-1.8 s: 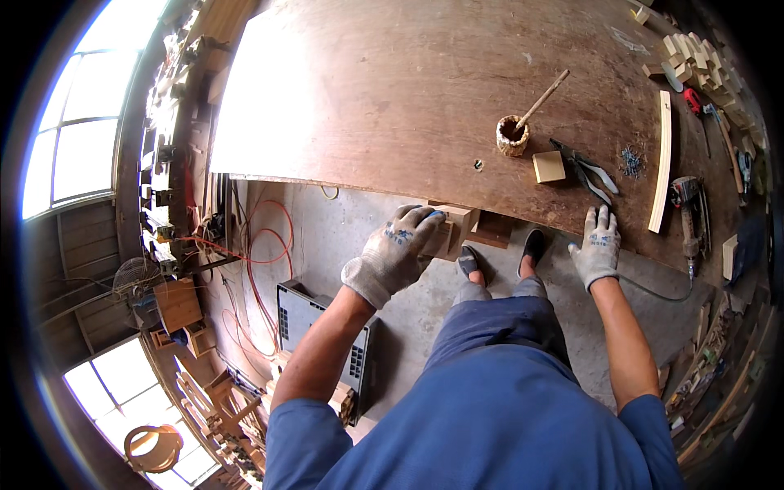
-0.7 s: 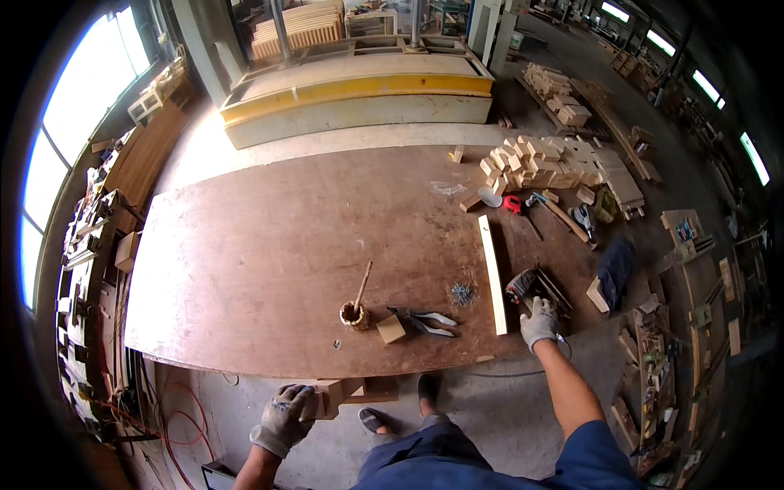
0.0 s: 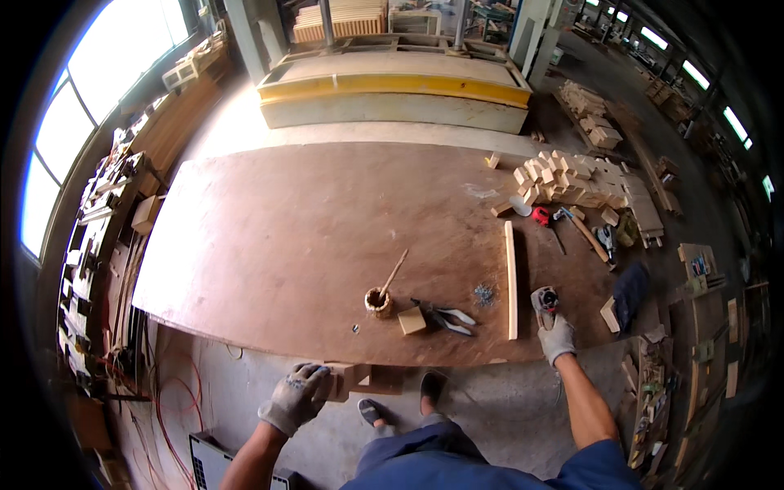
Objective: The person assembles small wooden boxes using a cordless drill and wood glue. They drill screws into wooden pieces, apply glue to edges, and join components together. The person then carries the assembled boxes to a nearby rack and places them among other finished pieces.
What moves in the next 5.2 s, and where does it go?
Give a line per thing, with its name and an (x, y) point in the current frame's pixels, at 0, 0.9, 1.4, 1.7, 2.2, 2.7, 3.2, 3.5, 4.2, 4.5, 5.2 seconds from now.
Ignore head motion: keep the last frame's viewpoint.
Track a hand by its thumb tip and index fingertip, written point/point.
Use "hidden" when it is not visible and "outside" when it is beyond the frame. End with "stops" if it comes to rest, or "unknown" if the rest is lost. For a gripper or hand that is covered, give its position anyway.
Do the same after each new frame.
gray and red pneumatic nail gun: (546, 306) (415, 388) (398, 387) (395, 386) (393, 387) (387, 385) (386, 385) (379, 384) (378, 383) (380, 383) (379, 398)
right hand: (545, 326)/(551, 321) (425, 416)/(424, 403) (414, 417)/(406, 397) (412, 416)/(405, 396) (413, 414)/(405, 397) (404, 412)/(397, 398) (406, 412)/(398, 399) (397, 408)/(388, 397) (394, 410)/(391, 398) (399, 407)/(391, 398) (402, 421)/(395, 411)

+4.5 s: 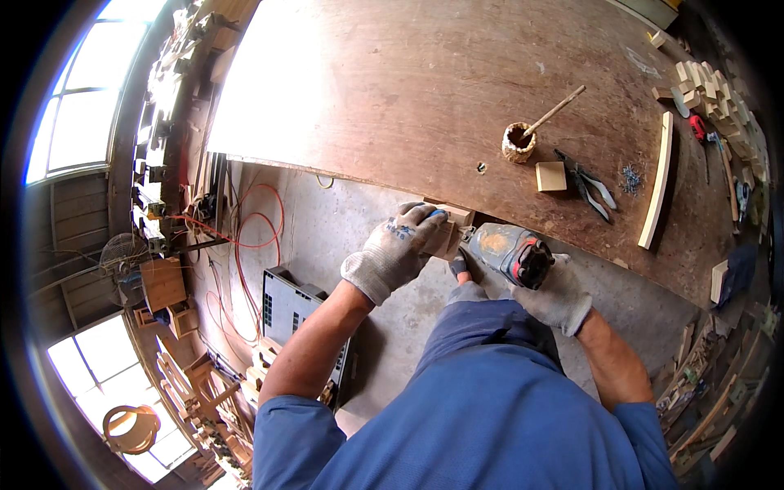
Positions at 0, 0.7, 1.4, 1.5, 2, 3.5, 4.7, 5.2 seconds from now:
gray and red pneumatic nail gun: (512, 255) (503, 272) (503, 271) (503, 271) (503, 273) (601, 241) stops
left hand: (427, 247)/(442, 214) (429, 247)/(443, 214) (429, 248)/(443, 213) (429, 248)/(443, 213) (431, 246)/(443, 213) (450, 257)/(411, 202) (463, 257)/(393, 223) (438, 274)/(432, 215)
right hand: (513, 286)/(506, 270) (509, 303)/(505, 288) (511, 302)/(507, 282) (510, 302)/(507, 284) (511, 301)/(508, 285) (595, 264)/(605, 257) stops

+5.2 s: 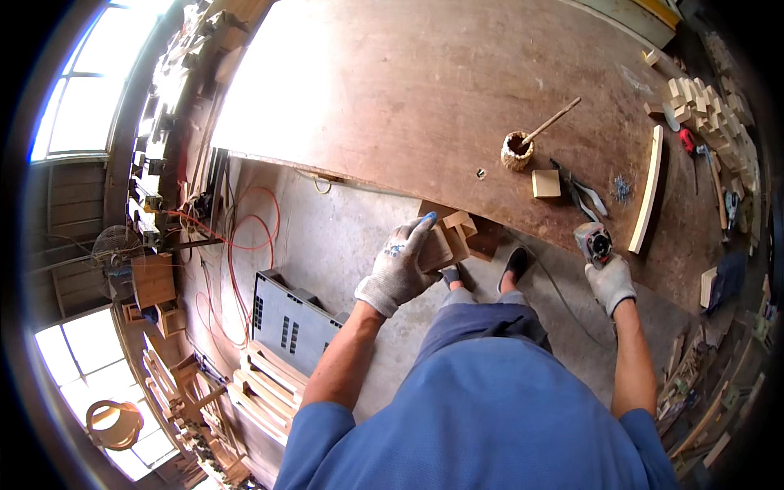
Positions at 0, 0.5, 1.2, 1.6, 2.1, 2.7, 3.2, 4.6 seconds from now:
gray and red pneumatic nail gun: (595, 244) (600, 240) (516, 281) (486, 297) (475, 301) (476, 300) (475, 296) (504, 277)
left hand: (436, 274)/(433, 215) (427, 255)/(453, 210) (428, 239)/(446, 210) (435, 237)/(444, 217) (432, 235)/(441, 221) (434, 237)/(441, 220) (433, 235)/(442, 220) (426, 247)/(443, 221)
right hand: (590, 265)/(596, 261) (592, 262)/(599, 259) (519, 308)/(514, 279) (494, 310)/(485, 285) (489, 307)/(479, 283) (490, 312)/(479, 289) (490, 306)/(479, 282) (504, 312)/(505, 289)

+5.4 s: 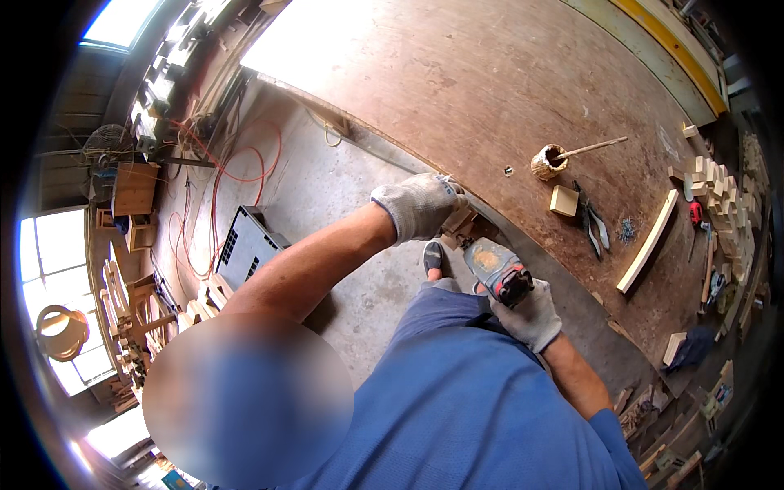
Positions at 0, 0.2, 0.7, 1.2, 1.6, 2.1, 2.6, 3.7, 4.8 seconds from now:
gray and red pneumatic nail gun: (499, 271) (498, 269) (498, 268) (509, 266) (513, 254) (512, 253) (530, 266) (669, 258) (659, 267)
left hand: (439, 223)/(448, 210) (438, 222)/(447, 212) (438, 224)/(453, 208) (443, 221)/(450, 210) (439, 225)/(457, 206) (440, 225)/(461, 201) (442, 224)/(460, 203) (441, 256)/(407, 220) (453, 272)/(443, 250)
right hand: (492, 304)/(497, 279) (491, 302)/(497, 277) (493, 300)/(498, 277) (499, 299)/(502, 280) (504, 287)/(506, 270) (504, 286)/(507, 269) (518, 294)/(516, 277) (663, 261)/(670, 257) (469, 252)/(491, 202)

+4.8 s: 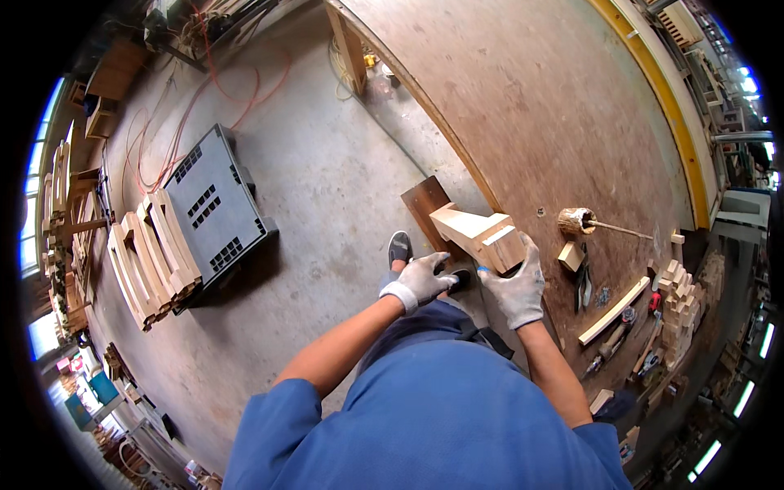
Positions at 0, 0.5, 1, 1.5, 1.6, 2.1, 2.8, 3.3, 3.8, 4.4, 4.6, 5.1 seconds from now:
long wooden assembly with end blocks: (480, 236) (483, 249) (481, 264) (453, 262) (451, 267) (422, 252) (487, 193) (486, 224) (494, 228) (479, 219) (476, 222) (469, 215)
left hand: (453, 282)/(444, 256) (466, 269)/(455, 233) (453, 233)/(472, 244) (419, 237)/(433, 239) (392, 241)/(415, 241) (312, 185)/(316, 176) (486, 257)/(458, 217) (443, 217)/(453, 205) (477, 209)/(484, 201) (460, 217)/(454, 194) (456, 219)/(442, 196) (446, 217)/(444, 210)
right hand: (485, 272)/(523, 235) (487, 292)/(527, 253) (486, 310)/(523, 273) (494, 329)/(541, 276) (519, 342)/(569, 284) (523, 341)/(545, 301) (501, 257)/(581, 178) (491, 278)/(558, 209) (511, 270)/(529, 193) (513, 235)/(495, 176) (516, 231)/(494, 179) (517, 291)/(533, 266)

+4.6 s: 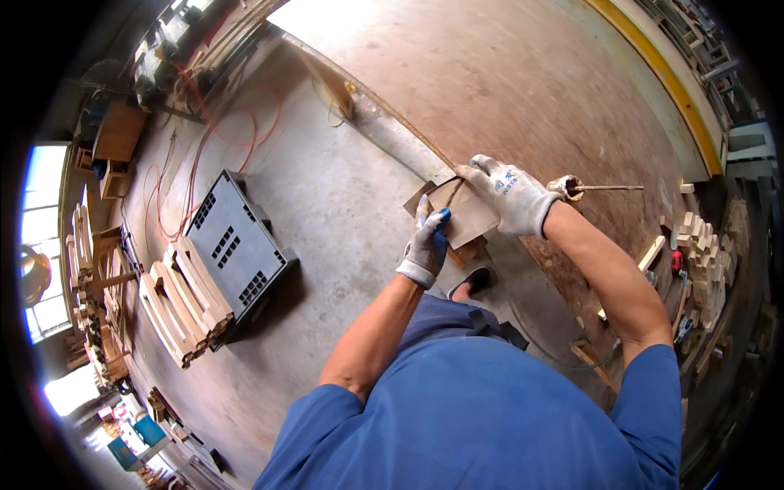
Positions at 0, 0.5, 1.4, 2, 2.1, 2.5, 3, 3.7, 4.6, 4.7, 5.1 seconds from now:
long wooden assembly with end blocks: (463, 213) (460, 209) (466, 206) (459, 202) (460, 202) (463, 203) (467, 204) (467, 204) (466, 204) (470, 205) (479, 215)
curved pale wooden strip: (649, 256) (649, 256) (649, 256) (651, 284) (658, 280) (657, 331) (556, 243) (548, 234) (606, 319) (602, 325) (530, 337)
left hand: (440, 214)/(430, 196) (431, 214)/(430, 208) (443, 212)/(438, 202) (439, 212)/(426, 196) (440, 211)/(419, 192) (453, 194)/(424, 192) (457, 196)/(426, 191) (456, 197)/(430, 195) (463, 198)/(435, 190) (471, 201)/(448, 184) (482, 198)/(473, 159)
right hand: (498, 213)/(463, 167) (517, 274)/(530, 246) (650, 265)/(648, 272) (625, 246)/(635, 246) (631, 242)/(639, 242) (585, 270)/(582, 259) (524, 214)/(517, 190) (515, 208)/(508, 180) (554, 272)/(543, 250) (552, 277)/(543, 254) (519, 287)/(520, 269)

